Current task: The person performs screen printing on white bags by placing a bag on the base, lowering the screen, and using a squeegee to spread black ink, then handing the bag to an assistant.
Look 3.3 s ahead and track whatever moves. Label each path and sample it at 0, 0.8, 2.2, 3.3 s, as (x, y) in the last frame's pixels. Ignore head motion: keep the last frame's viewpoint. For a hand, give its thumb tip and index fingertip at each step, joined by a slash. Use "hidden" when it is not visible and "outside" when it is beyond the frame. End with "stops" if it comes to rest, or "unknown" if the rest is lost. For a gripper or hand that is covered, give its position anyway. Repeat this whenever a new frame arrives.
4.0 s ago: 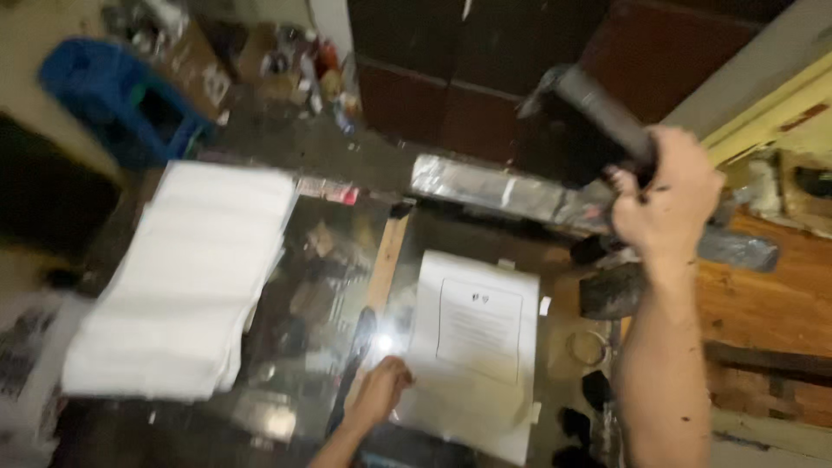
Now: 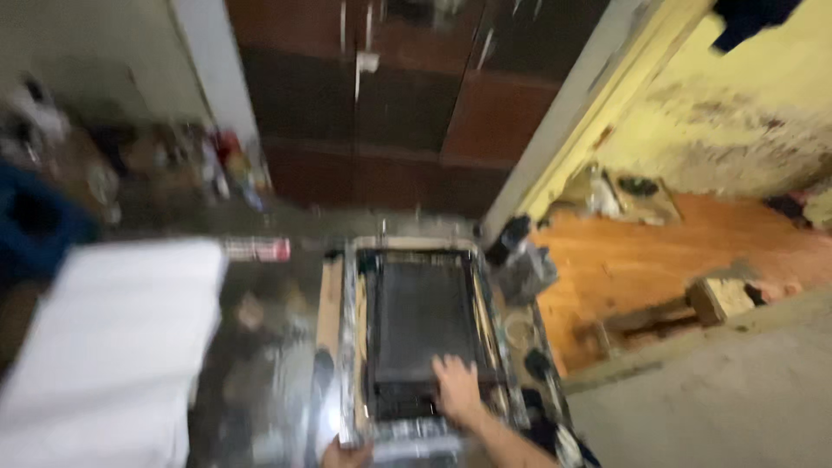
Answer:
black squeegee: (435, 387) (414, 253) hidden (429, 389)
printed translucent white bag: hidden hidden (399, 363) outside
right hand: (436, 389)/(435, 357) (422, 268)/(414, 245) unknown

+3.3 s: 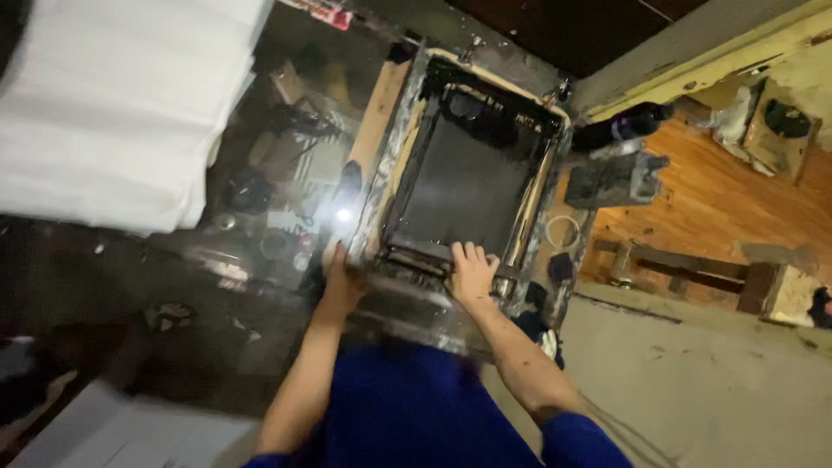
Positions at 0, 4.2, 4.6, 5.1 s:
black squeegee: (449, 264) outside outside outside
screen printing frame: (465, 189) (631, 37) (646, 45) (655, 29)
bundle of blank white bags: hidden outside (351, 220) (532, 181)
left hand: (337, 234)/(345, 256) outside (270, 149)/(264, 129) (535, 166)/(549, 166)
right hand: (454, 276)/(458, 242) (710, 48)/outside (723, 0)/outside outside

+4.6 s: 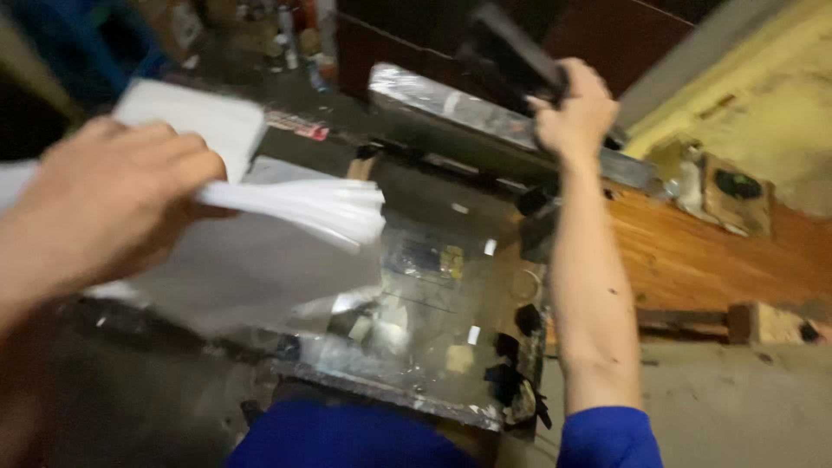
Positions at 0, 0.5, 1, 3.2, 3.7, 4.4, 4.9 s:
black squeegee: (526, 62) (525, 56) (533, 75) hidden hidden (464, 254) (458, 176)
screen printing frame: (494, 130) (495, 120) (493, 111) hidden hidden (451, 223) (438, 247)
bundle of blank white bags: (247, 234) (423, 227) (419, 268) (422, 268) (429, 268) (411, 340) (411, 340)
left hand: (208, 204)/(205, 193) (431, 217)/(438, 214) (416, 350)/(418, 340) (358, 299)/(346, 306) (386, 252)/(364, 243) (371, 300)/(359, 276) (338, 301)/(344, 317)
right hand: (531, 98)/(552, 67) (529, 89)/(550, 60) (534, 82)/(559, 66) unknown

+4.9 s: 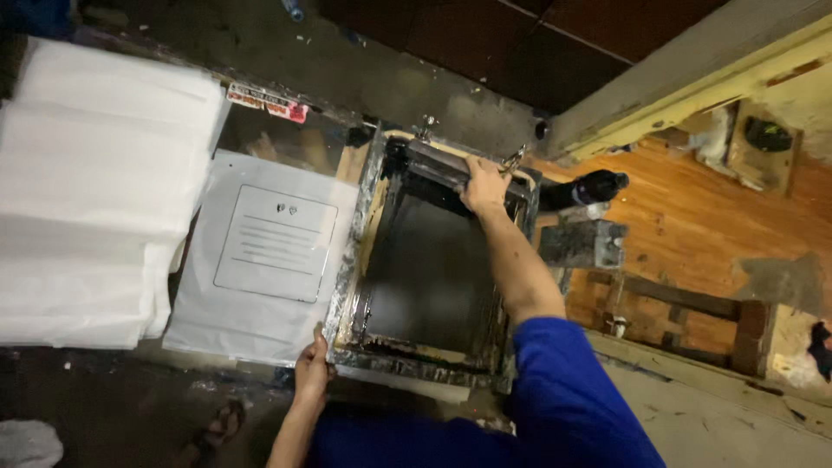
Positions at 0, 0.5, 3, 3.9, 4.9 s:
black squeegee: (462, 172) (426, 336) (587, 241) (555, 259) (454, 180)
screen printing frame: (435, 260) (430, 262) (503, 252) (494, 289) (429, 242)
bundle of blank white bags: (416, 387) (416, 387) (416, 387) (421, 316) (395, 377)
printed translucent white bag: hidden hidden (291, 262) (128, 438) hidden
left hand: (320, 333)/(329, 345) (323, 333)/(329, 346) (222, 309)/(203, 292) (350, 334)/(348, 336) (353, 355)/(326, 336)
right hand: (460, 189)/(467, 160) (431, 351)/(434, 319) (564, 254)/(598, 224) (548, 295)/(571, 259) (462, 200)/(462, 175)

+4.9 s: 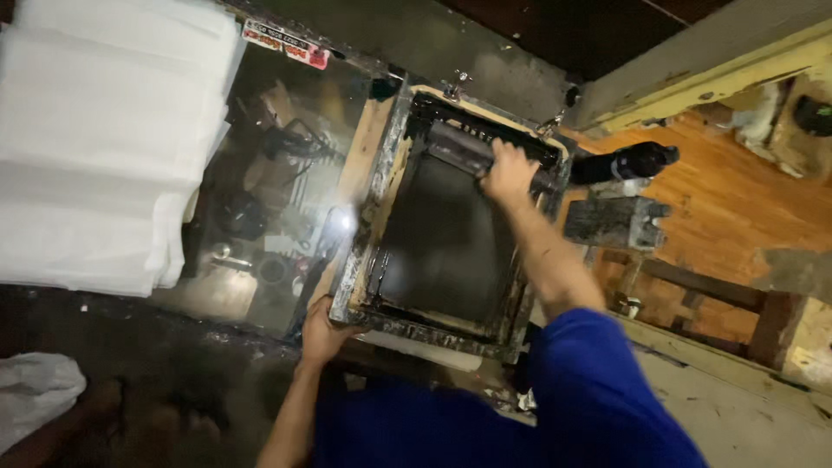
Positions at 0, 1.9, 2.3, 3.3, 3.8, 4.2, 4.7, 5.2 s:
black squeegee: (484, 156) (512, 279) (441, 310) (535, 277) (502, 281) (483, 283) (466, 285) (435, 310)
screen printing frame: (452, 221) (475, 268) (459, 227) (493, 263) (476, 249) (466, 241) (456, 233) (459, 217)
printed translucent white bag: hidden hidden hidden (424, 312) (442, 272) (351, 226) (291, 249) hidden
left hand: (366, 331)/(340, 310) (331, 334)/(321, 293) (333, 307)/(338, 310) (379, 321)/(373, 297) (392, 311)/(389, 302) (244, 274)/(238, 252) (335, 313)/(345, 312) (333, 306)/(335, 313)
right hand: (490, 179)/(493, 151) (522, 310)/(544, 286) (452, 313)/(449, 289) (548, 327)/(574, 297) unknown

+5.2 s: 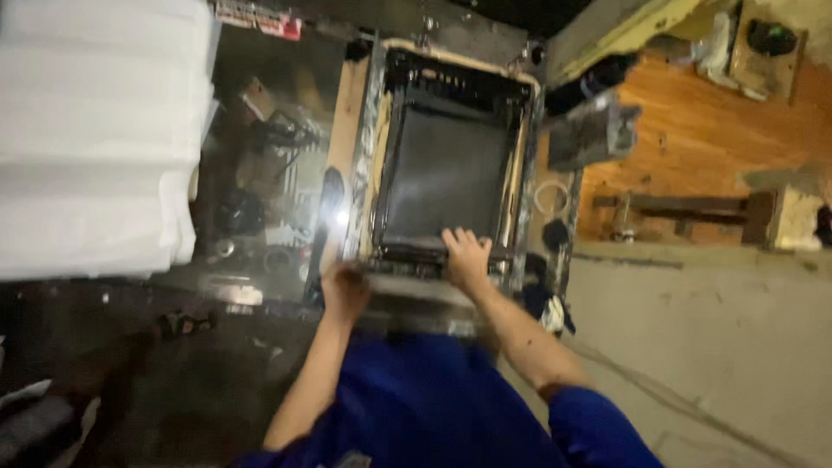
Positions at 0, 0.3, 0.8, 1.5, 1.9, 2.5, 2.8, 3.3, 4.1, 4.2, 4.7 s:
black squeegee: (442, 254) (465, 100) (453, 192) outside outside (444, 248) (468, 100) (454, 242) outside outside (451, 209)
screen printing frame: (449, 162) (446, 164) (446, 159) (562, 42) (569, 56) (448, 159) (446, 153) (455, 156) (586, 7) (567, 8) (447, 162)
printed translucent white bag: hidden hidden hidden (440, 197) (288, 184) (262, 168) (262, 168) (262, 168) (262, 168) hidden hidden
printed translucent white bag: hidden hidden hidden hidden hidden hidden hidden hidden (369, 186) (329, 201) (112, 404)
left hand: (345, 268)/(349, 274) (344, 266)/(339, 276) (349, 262)/(343, 269) (404, 240)/(397, 238) (228, 230)/(220, 203) (337, 252)/(348, 253) (334, 249)/(342, 254) (346, 259)/(349, 262) (287, 230)/(287, 227) (225, 239)/(224, 218) (338, 264)/(346, 265)
right hand: (452, 260)/(448, 234) (466, 124)/(469, 95) (453, 205)/(453, 173) (634, 26)/outside (621, 50)/outside (447, 254)/(448, 225) (475, 109)/(471, 89) (461, 254)/(458, 215) outside outside (462, 238)/(468, 202)

